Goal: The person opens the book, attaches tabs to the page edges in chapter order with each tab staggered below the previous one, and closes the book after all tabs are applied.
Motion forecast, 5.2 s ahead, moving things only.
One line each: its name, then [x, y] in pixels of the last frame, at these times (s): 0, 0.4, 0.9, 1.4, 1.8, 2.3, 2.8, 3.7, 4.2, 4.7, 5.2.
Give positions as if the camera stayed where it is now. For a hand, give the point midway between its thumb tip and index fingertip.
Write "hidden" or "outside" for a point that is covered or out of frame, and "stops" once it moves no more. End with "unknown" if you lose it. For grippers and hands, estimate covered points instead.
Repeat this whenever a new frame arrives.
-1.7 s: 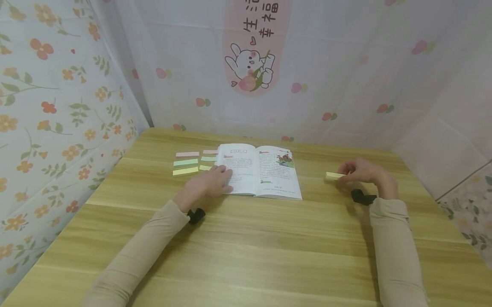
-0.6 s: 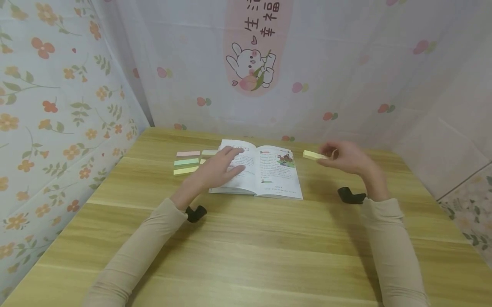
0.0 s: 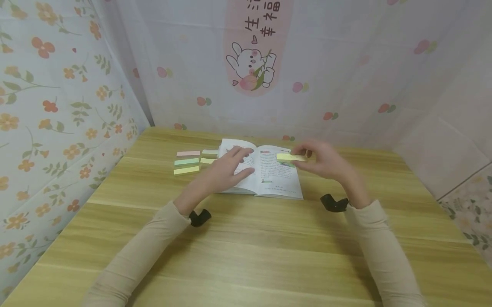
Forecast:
yellow sticky tab pad: [291, 158] [278, 162] [268, 169] [267, 166] [266, 167] [266, 169] [263, 168] [254, 163] [237, 161] [219, 165] [203, 169]
single yellow sticky tab: hidden hidden hidden hidden hidden [269, 165] [270, 160] stops
left hand: [256, 161] [263, 164] [265, 171] [264, 170] [263, 171] [263, 172] [260, 169] [250, 164] [231, 164] [213, 168] [196, 173]
right hand: [296, 161] [284, 166] [273, 172] [276, 169] [277, 168] [275, 167] [279, 161] [283, 159] stops

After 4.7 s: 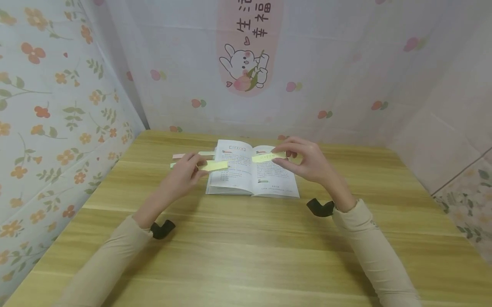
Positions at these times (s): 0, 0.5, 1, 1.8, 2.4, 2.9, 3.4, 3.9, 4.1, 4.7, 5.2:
yellow sticky tab pad: [214, 166] [198, 171] [186, 178] [181, 184] stops
single yellow sticky tab: [268, 157] [268, 157] [268, 157] [267, 158] [269, 157] [270, 156] [273, 155] [277, 154] [280, 154] [287, 154] [293, 158]
left hand: [208, 169] [191, 175] [179, 180] [175, 188] [181, 175] [196, 158] [213, 153] [233, 154] [239, 155] [254, 162] [265, 170]
right hand: [278, 158] [277, 159] [277, 159] [276, 159] [277, 159] [279, 158] [281, 157] [285, 156] [288, 156] [295, 156] [300, 159]

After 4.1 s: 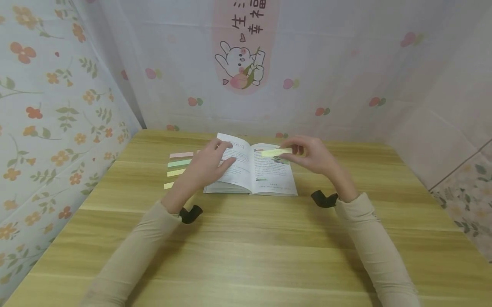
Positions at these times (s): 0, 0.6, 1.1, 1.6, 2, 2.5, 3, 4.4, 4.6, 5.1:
single yellow sticky tab: [277, 152] [285, 152] [290, 156] [294, 160] [296, 164] [300, 169] [300, 173] [300, 176] stops
left hand: [236, 154] [251, 161] [262, 169] [266, 175] [270, 177] [277, 181] [280, 183] [291, 187] stops
right hand: [285, 154] [292, 154] [298, 157] [301, 161] [302, 165] [307, 169] [308, 174] [308, 176] [308, 170] [294, 176]

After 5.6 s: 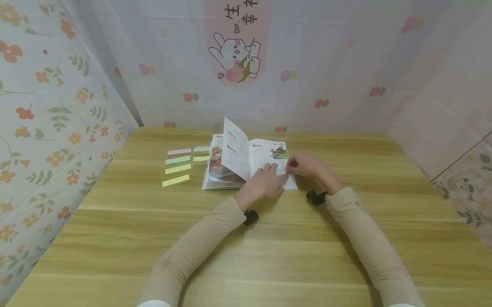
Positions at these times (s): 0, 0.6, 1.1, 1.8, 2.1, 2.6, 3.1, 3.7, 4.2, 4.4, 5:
left hand: [289, 181] [289, 182] [289, 184] [288, 174] [286, 168] [279, 161] [264, 159] [253, 157] [249, 156] [247, 158] [232, 165]
right hand: [291, 172] [295, 173] [296, 175] [292, 157] [292, 153] [290, 146] [285, 147] [272, 152] [260, 161] [257, 165] [249, 174]

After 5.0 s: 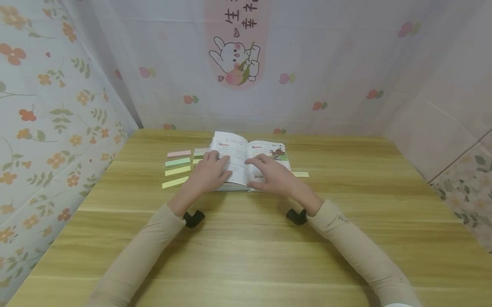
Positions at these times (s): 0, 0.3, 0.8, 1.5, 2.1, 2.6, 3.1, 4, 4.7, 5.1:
single yellow sticky tab: [297, 174] [297, 174] [297, 174] [297, 174] [297, 174] [297, 174] [297, 174] [289, 175] [287, 177] [291, 177]
left hand: [232, 166] [228, 172] [221, 176] [219, 179] [218, 174] [211, 175] [212, 165] [217, 150] [230, 148] [240, 148]
right hand: [249, 175] [248, 179] [247, 185] [243, 183] [245, 183] [248, 183] [248, 183] [238, 185] [235, 166] [242, 153]

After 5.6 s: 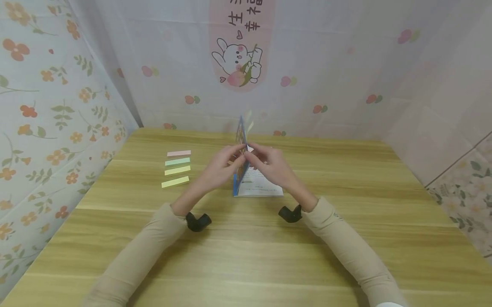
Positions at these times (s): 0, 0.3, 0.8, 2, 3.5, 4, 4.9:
blue illustrated paperback book: [251, 167] [253, 166] [253, 166] [258, 164] [257, 164] [258, 161] [258, 158]
left hand: [249, 152] [252, 158] [247, 161] [248, 183] [251, 180] [250, 175] [250, 172]
right hand: [249, 148] [254, 148] [260, 152] [273, 176] [272, 180] [272, 176] [272, 168]

